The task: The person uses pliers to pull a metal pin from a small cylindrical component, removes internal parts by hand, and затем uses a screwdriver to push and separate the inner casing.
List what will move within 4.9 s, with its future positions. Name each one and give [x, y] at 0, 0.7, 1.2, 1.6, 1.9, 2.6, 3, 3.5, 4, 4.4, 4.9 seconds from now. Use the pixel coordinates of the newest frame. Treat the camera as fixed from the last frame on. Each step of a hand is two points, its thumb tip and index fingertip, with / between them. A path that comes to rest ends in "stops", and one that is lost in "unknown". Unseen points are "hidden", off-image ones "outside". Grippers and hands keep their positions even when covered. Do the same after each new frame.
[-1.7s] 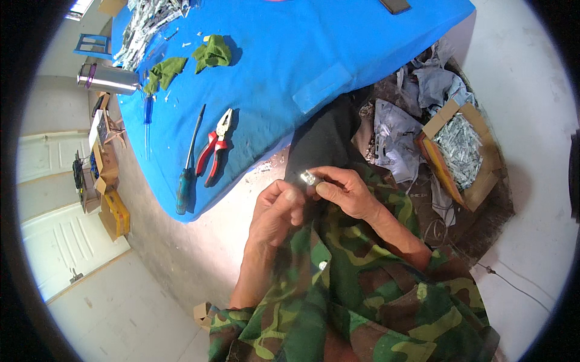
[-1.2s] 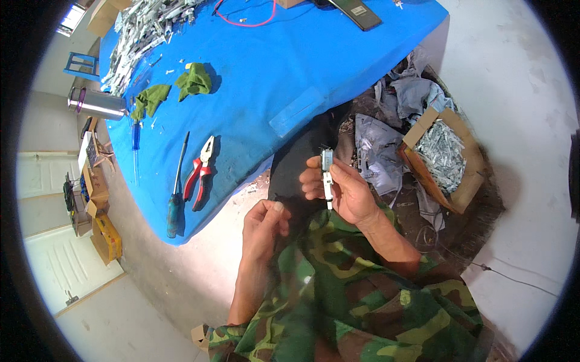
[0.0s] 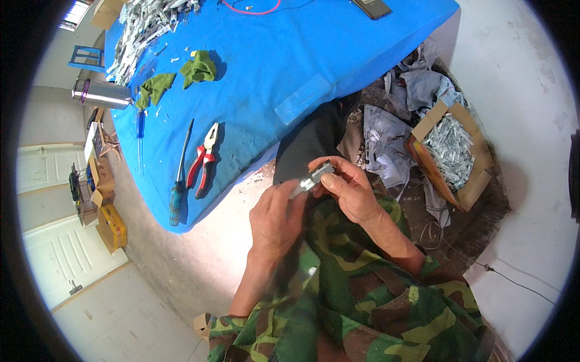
small gray metal cylindrical component: [321, 173] [319, 175] [318, 177] [317, 177] [315, 176] [307, 188] [304, 190] [302, 192] [303, 192] [301, 197] [315, 180]
white plastic frame piece: [302, 187] [296, 190] [295, 190] [294, 191] [297, 192] [298, 203] [298, 210] [298, 219] [295, 219] [296, 220] [304, 203]
left hand: [300, 196]/[294, 185] [293, 194]/[288, 185] [290, 196]/[287, 186] [291, 198]/[287, 187] [301, 201]/[291, 188] [294, 194]/[292, 187] [291, 194]/[290, 191] [287, 189]/[291, 193] [291, 192]/[295, 188] [284, 189]/[289, 195] [266, 186]/[269, 193]
right hand: [324, 178]/[312, 165] [322, 183]/[312, 167] [321, 185]/[311, 168] [320, 185]/[310, 169] [316, 184]/[308, 168] [310, 196]/[298, 176] [305, 200]/[296, 181] [304, 202]/[298, 181] [304, 202]/[301, 184] [304, 206]/[300, 187] [319, 187]/[312, 171]

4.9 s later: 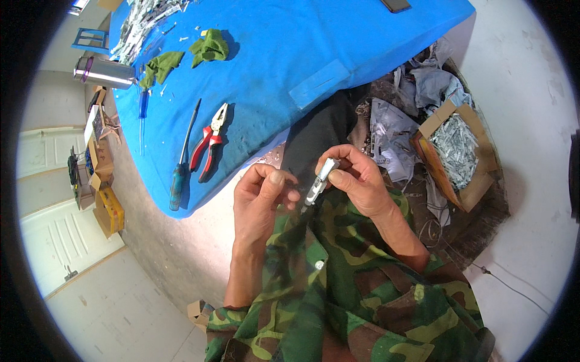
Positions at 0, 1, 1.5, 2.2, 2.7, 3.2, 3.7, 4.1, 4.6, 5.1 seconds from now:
small gray metal cylindrical component: [327, 168] [344, 161] [355, 157] [369, 159] [368, 159] [369, 158] [363, 158] [350, 150] [339, 151] [342, 162]
white plastic frame piece: [314, 191] [324, 178] [331, 174] [343, 173] [342, 173] [342, 173] [338, 171] [329, 168] [317, 166] [322, 171]
left hand: [276, 171]/[279, 179] [288, 174]/[289, 162] [297, 173]/[295, 167] [319, 186]/[315, 179] [317, 186]/[316, 179] [314, 182]/[311, 177] [223, 148]/[220, 139] [382, 146]/[378, 102] [310, 175]/[308, 152] [314, 182]/[314, 166]
right hand: [331, 175]/[324, 159] [352, 164]/[344, 148] [361, 162]/[356, 145] [370, 168]/[369, 149] [370, 168]/[370, 149] [370, 167]/[369, 149] [365, 166]/[364, 148] [354, 158]/[346, 146] [347, 152]/[341, 141] [344, 163]/[337, 151]

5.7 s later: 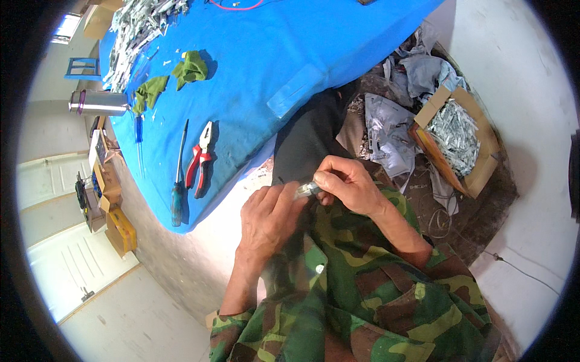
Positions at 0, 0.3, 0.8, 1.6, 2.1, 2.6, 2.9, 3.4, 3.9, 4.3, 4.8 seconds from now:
small gray metal cylindrical component: [313, 188] [305, 188] [295, 186] [292, 181] [290, 180] [289, 178] [288, 170] [295, 177] stops
white plastic frame piece: [301, 192] [293, 193] [286, 189] [283, 184] [281, 185] [281, 183] [290, 186] [254, 192] [263, 184] [259, 185] [253, 183]
left hand: [298, 200]/[294, 185] [291, 202]/[287, 189] [281, 200]/[277, 186] [283, 192]/[276, 198] [285, 192]/[280, 198] [287, 192]/[284, 197] [293, 192]/[299, 198] [266, 189]/[272, 191] [275, 183]/[279, 184] [272, 183]/[276, 181] [263, 184]/[266, 180]
right hand: [317, 179]/[317, 184] [310, 195]/[302, 177] [297, 193]/[296, 178] [295, 188]/[298, 176] [294, 187]/[295, 175] [291, 184]/[295, 175] [294, 180]/[295, 169] [293, 180]/[292, 169] [300, 181]/[292, 172] [293, 187]/[291, 174] [292, 186]/[291, 173]

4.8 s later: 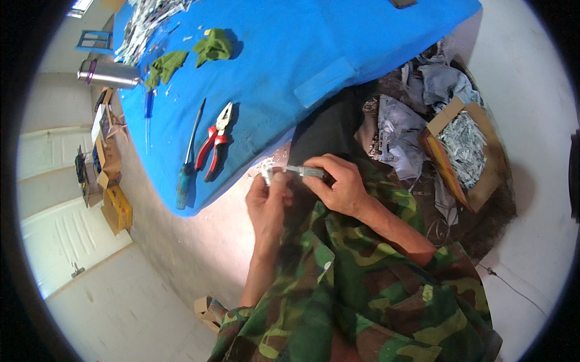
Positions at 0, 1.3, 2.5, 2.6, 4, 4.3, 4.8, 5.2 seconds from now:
small gray metal cylindrical component: [313, 172] [308, 166] [321, 162] [319, 160] [331, 156] [335, 156] stops
white plastic frame piece: [266, 172] [208, 124] hidden hidden hidden hidden hidden hidden
red and black handled pliers: [217, 135] [217, 135] [217, 135] [217, 135] [295, 183] [296, 184] [292, 182] [295, 179]
left hand: [277, 174]/[281, 170] [217, 136]/[215, 120] [205, 154]/[196, 147] [207, 154]/[196, 146] [305, 224]/[313, 193] [311, 216]/[313, 192] [295, 200]/[284, 173] [292, 197]/[283, 169]
right hand: [308, 179]/[309, 166] [302, 173]/[303, 161] [316, 170]/[310, 156] [316, 169]/[310, 155] [321, 158]/[322, 147] [325, 160]/[327, 149] [323, 161]/[328, 149] [321, 163]/[327, 148]

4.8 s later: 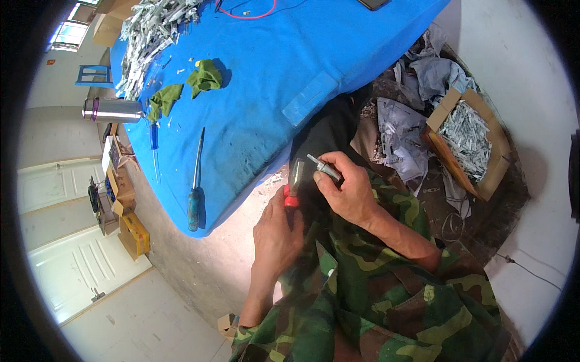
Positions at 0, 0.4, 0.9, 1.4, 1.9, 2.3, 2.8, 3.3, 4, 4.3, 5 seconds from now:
small gray metal cylindrical component: [330, 171] [327, 172] [327, 173] [327, 175] [326, 176] [326, 179] [323, 182] [323, 178] [325, 172] [325, 160] [334, 168]
red and black handled pliers: [292, 196] [295, 193] [297, 195] [297, 195] [296, 200] [293, 205] [291, 207] [293, 203] [295, 197] [295, 191] [277, 202]
left hand: [297, 213]/[284, 189] [294, 210]/[282, 185] [298, 211]/[287, 188] [298, 211]/[289, 191] [298, 213]/[292, 198] [297, 216]/[295, 210] [297, 219]/[296, 214] [297, 219]/[288, 200] [300, 213]/[286, 194] [289, 206]/[281, 185] [286, 214]/[275, 197]
right hand: [318, 174]/[322, 162] [316, 176]/[321, 161] [316, 177]/[320, 163] [317, 178]/[320, 164] [315, 181]/[313, 170] [318, 184]/[312, 178] [317, 187]/[310, 180] [317, 185]/[314, 176] [318, 176]/[316, 169] [323, 162]/[316, 168] [324, 172]/[329, 155]

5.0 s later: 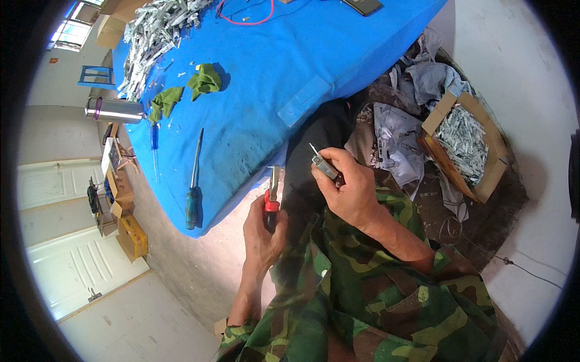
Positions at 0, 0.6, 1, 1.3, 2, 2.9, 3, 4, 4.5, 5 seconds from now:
small gray metal cylindrical component: [326, 167] [323, 161] [322, 141] [343, 108] [354, 91] [354, 111] [354, 113] [333, 145] stops
red and black handled pliers: [272, 202] [268, 196] [255, 192] [242, 188] [232, 178] [223, 122] stops
tiny metal pin: [270, 167] [266, 161] [249, 157] [230, 153] [227, 140] [236, 92] stops
left hand: [281, 214]/[270, 197] [277, 209]/[268, 193] [266, 204]/[257, 190] [255, 196]/[250, 189] [243, 185]/[229, 171] [235, 136]/[221, 123] [249, 137]/[238, 123] [315, 141]/[314, 138] [318, 144]/[317, 143] [319, 144]/[320, 146]
right hand: [316, 171]/[321, 155] [314, 169]/[318, 152] [323, 144]/[324, 138] [341, 110]/[336, 109] [353, 89]/[351, 95] [366, 102]/[343, 115] [365, 104]/[342, 116] [339, 140]/[328, 140] stops

